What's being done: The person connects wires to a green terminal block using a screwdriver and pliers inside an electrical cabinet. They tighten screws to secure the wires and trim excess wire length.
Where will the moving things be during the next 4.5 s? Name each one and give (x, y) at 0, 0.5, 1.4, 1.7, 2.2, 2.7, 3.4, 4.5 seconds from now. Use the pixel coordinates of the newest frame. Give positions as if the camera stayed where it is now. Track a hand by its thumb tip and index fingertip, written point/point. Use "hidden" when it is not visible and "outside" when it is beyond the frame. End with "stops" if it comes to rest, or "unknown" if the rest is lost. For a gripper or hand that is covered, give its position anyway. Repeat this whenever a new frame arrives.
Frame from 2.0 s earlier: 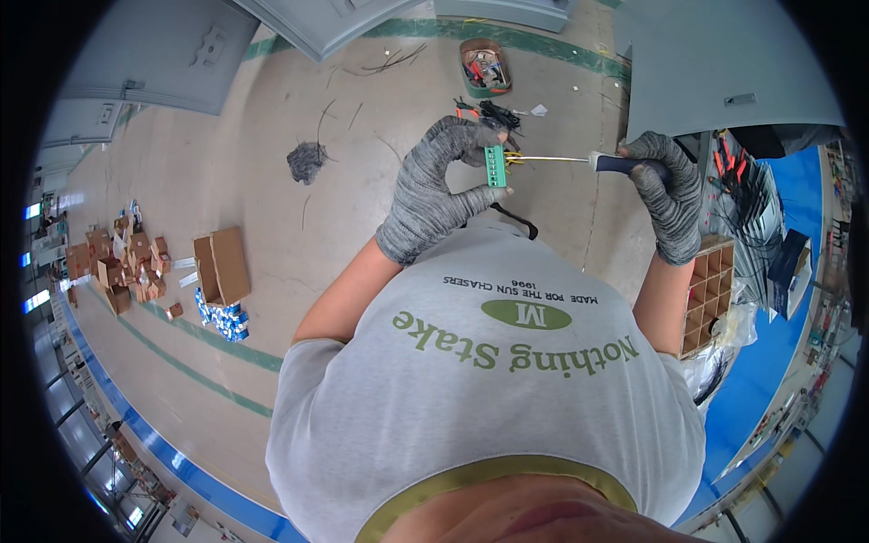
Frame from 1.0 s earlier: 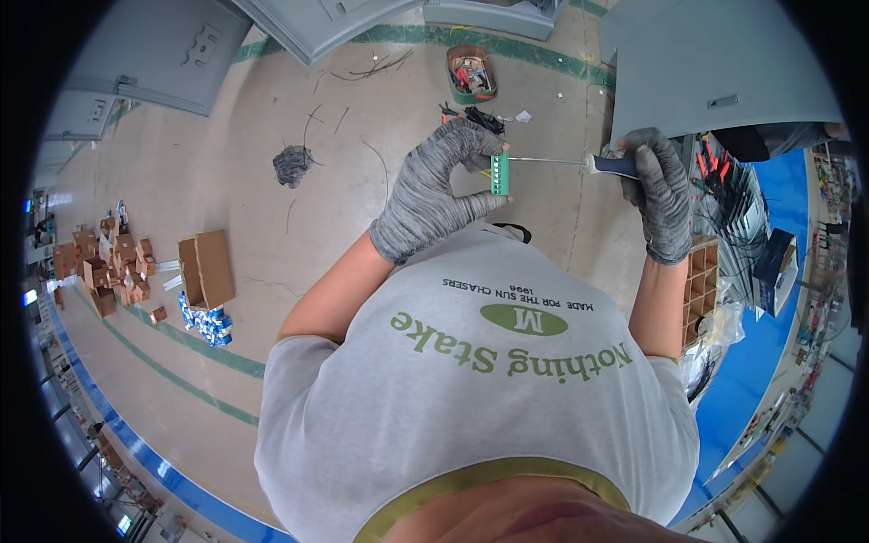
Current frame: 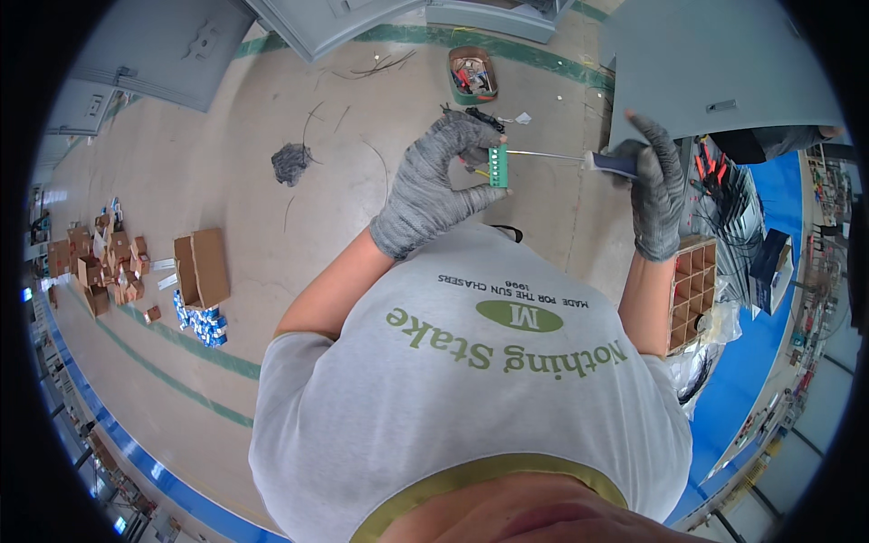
green terminal block: (498, 167) (507, 170) (496, 168) (492, 170) (461, 154) (444, 148) (434, 126) (427, 126)
screwdriver with navy and white handle: (592, 160) (596, 166) (645, 178) (622, 164) (567, 132) (541, 137) (527, 108) (526, 110)
left hand: (505, 195)/(501, 147) (510, 196)/(506, 153) (502, 202)/(501, 146) (494, 207)/(495, 147) (469, 187)/(466, 128) (448, 171)/(446, 127) (441, 152)/(435, 107) (433, 152)/(429, 106)
right hand: (647, 158)/(632, 115) (647, 160)/(636, 121) (643, 178)/(688, 143) (630, 165)/(680, 132) (595, 130)/(604, 118) (581, 130)/(563, 130) (588, 86)/(565, 64) (571, 89)/(562, 72)

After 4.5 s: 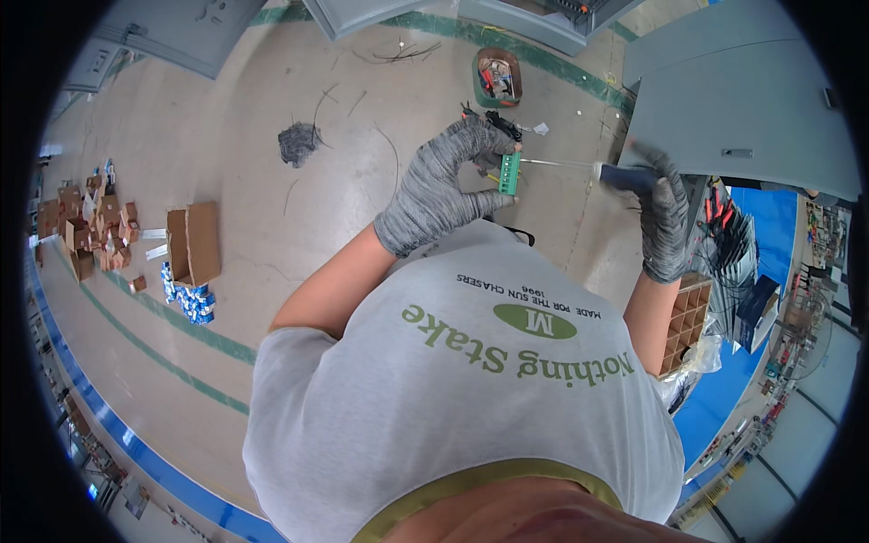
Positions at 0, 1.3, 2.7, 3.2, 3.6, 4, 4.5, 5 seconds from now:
green terminal block: (509, 174) (489, 173) (464, 130) (447, 55) (401, 23) outside outside outside
screwdriver with navy and white handle: (600, 172) (588, 169) (554, 105) (517, 20) outside outside outside outside
left hand: (511, 202)/(515, 153) (492, 203)/(491, 152) (473, 154)/(466, 111) (460, 73)/(435, 39) (411, 39)/(390, 12) (311, 8)/outside outside outside
right hand: (653, 172)/(638, 140) (631, 171)/(615, 165) (601, 118)/(598, 56) (556, 4)/outside outside outside outside outside

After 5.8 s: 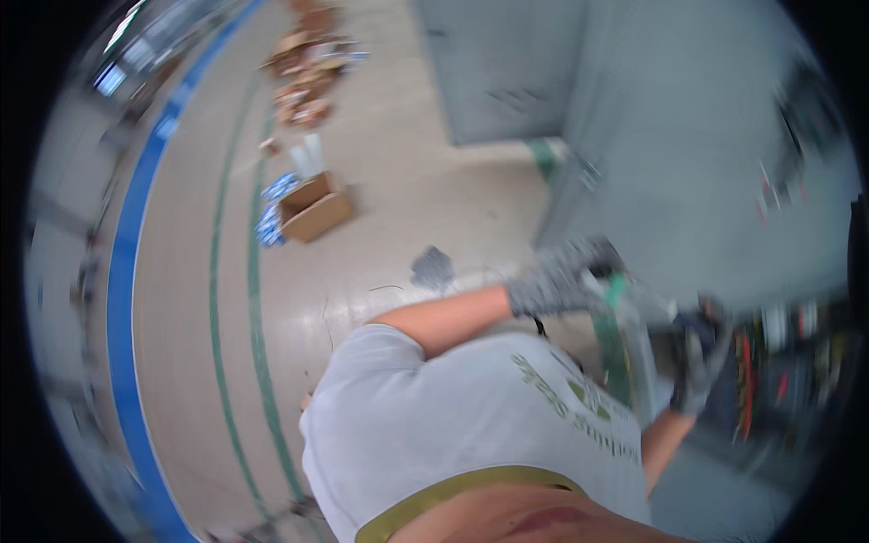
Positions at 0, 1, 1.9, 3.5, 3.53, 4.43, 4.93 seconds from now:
green terminal block: (615, 289) (587, 269) (584, 269) (591, 269) (587, 273) (632, 304) (626, 294)
screwdriver with navy and white handle: (675, 314) (645, 281) (643, 288) (655, 286) (651, 289) (666, 359) (658, 351)
left hand: (607, 311)/(618, 274) (586, 288)/(594, 252) (582, 294)/(591, 255) (584, 296)/(593, 255) (583, 299)/(592, 256) (619, 322)/(643, 295) (611, 313)/(638, 286)
right hand: (693, 331)/(709, 308) (675, 281)/(669, 282) (673, 287)/(665, 290) (682, 293)/(689, 272) (682, 293)/(686, 273) (689, 376)/(686, 375) (679, 369)/(672, 367)

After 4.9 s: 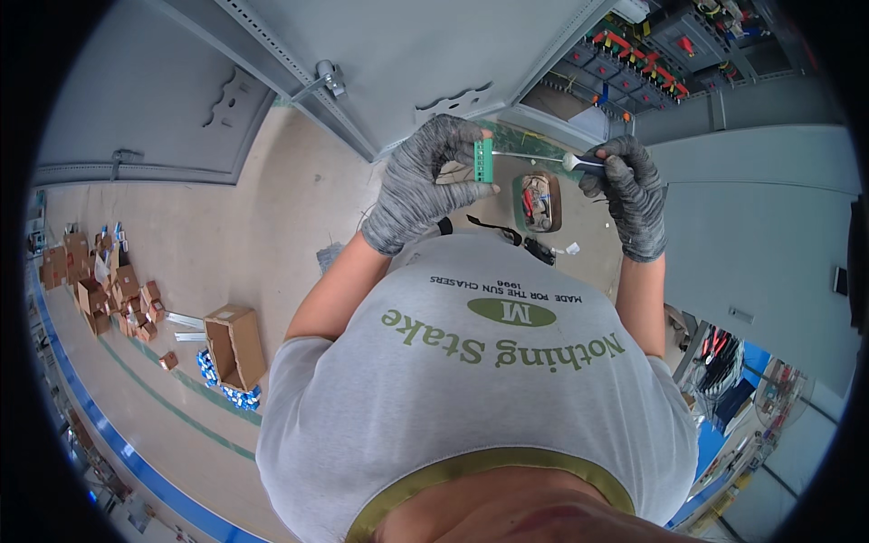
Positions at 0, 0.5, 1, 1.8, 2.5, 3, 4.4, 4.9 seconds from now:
green terminal block: (483, 160) (471, 156) (472, 148) (461, 139) (451, 138) (448, 137) (617, 45) outside
screwdriver with navy and white handle: (570, 162) (563, 148) (565, 145) (555, 134) (547, 138) (545, 135) (649, 100) (657, 33)
left hand: (491, 194)/(485, 139) (479, 185)/(472, 135) (481, 175)/(474, 128) (473, 169)/(465, 120) (460, 165)/(452, 115) (458, 165)/(450, 114) (622, 71)/(620, 22) outside
right hand: (610, 159)/(598, 159) (607, 146)/(596, 125) (606, 140)/(596, 119) (605, 126)/(598, 111) (587, 128)/(579, 132) (594, 128)/(587, 97) (632, 39)/(600, 35) outside

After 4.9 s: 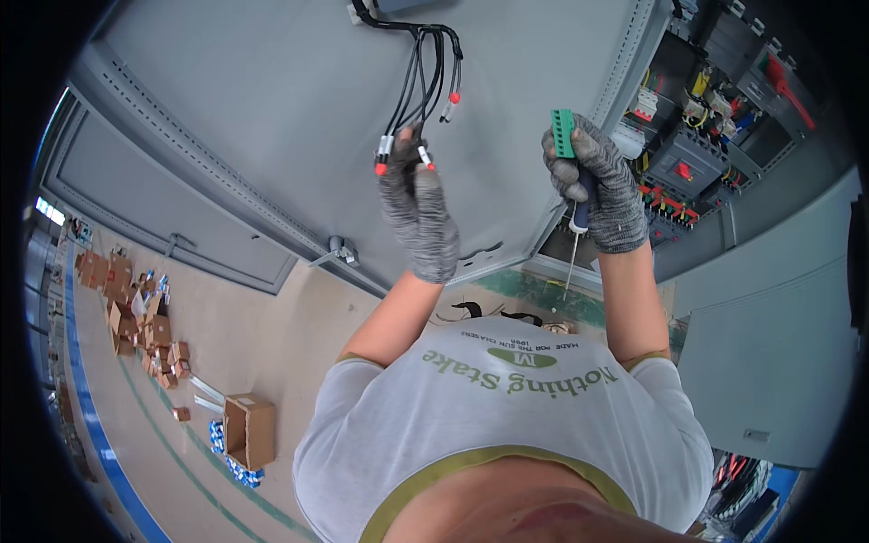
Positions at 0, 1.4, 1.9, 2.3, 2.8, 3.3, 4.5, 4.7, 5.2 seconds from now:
green terminal block: (562, 133) (573, 100) (571, 107) (560, 103) (551, 97) (549, 90) (551, 103) (552, 105) (541, 99)
screwdriver with navy and white handle: (578, 228) (589, 190) (595, 191) (586, 191) (585, 186) (578, 191) (578, 195) (581, 197) (572, 191)
left hand: (435, 168)/(415, 136) (539, 120)/(539, 113) (541, 125)/(546, 115) (534, 123)/(538, 112) (532, 114)/(531, 101) (530, 117)/(533, 105) (529, 118)/(530, 103) (527, 120)/(529, 104) (520, 116)/(524, 97)
right hand: (580, 129)/(556, 144) (590, 95)/(572, 113) (578, 104)/(575, 118) (565, 105)/(563, 118) (558, 97)/(551, 116) (553, 100)/(546, 115) (561, 100)/(546, 116) (562, 104)/(548, 123) (545, 101)/(543, 111)

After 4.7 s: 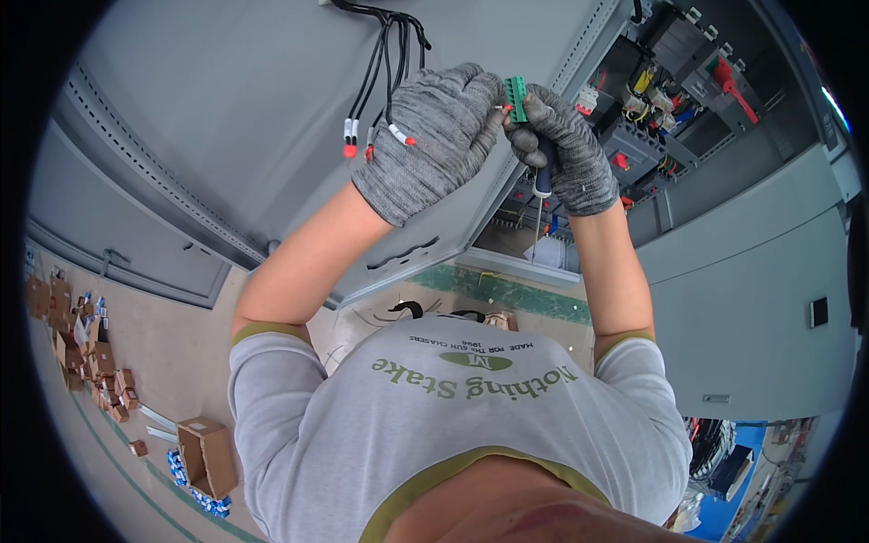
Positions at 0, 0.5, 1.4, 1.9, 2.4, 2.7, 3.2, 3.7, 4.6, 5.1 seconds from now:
green terminal block: (516, 99) (503, 93) (495, 105) (496, 104) (496, 104) (496, 107) (502, 107) (501, 104) (507, 105) (511, 105)
screwdriver with navy and white handle: (542, 189) (531, 183) (623, 124) (606, 97) (591, 99) (584, 94) (605, 89) (606, 87) (606, 90) (622, 76)
left hand: (491, 114)/(494, 98) (482, 109)/(488, 90) (493, 131)/(489, 82) (493, 133)/(494, 82) (493, 131)/(494, 82) (492, 131)/(494, 82) (496, 132)/(501, 81) (500, 127)/(496, 80) (505, 130)/(499, 83) (503, 128)/(506, 83)
right hand: (527, 99)/(509, 117) (510, 95)/(503, 105) (650, 116)/(662, 81) (649, 107)/(664, 79) (624, 100)/(631, 67) (605, 105)/(604, 49) (608, 104)/(589, 13) (605, 90)/(583, 15) (609, 89)/(598, 12) (613, 93)/(607, 14)

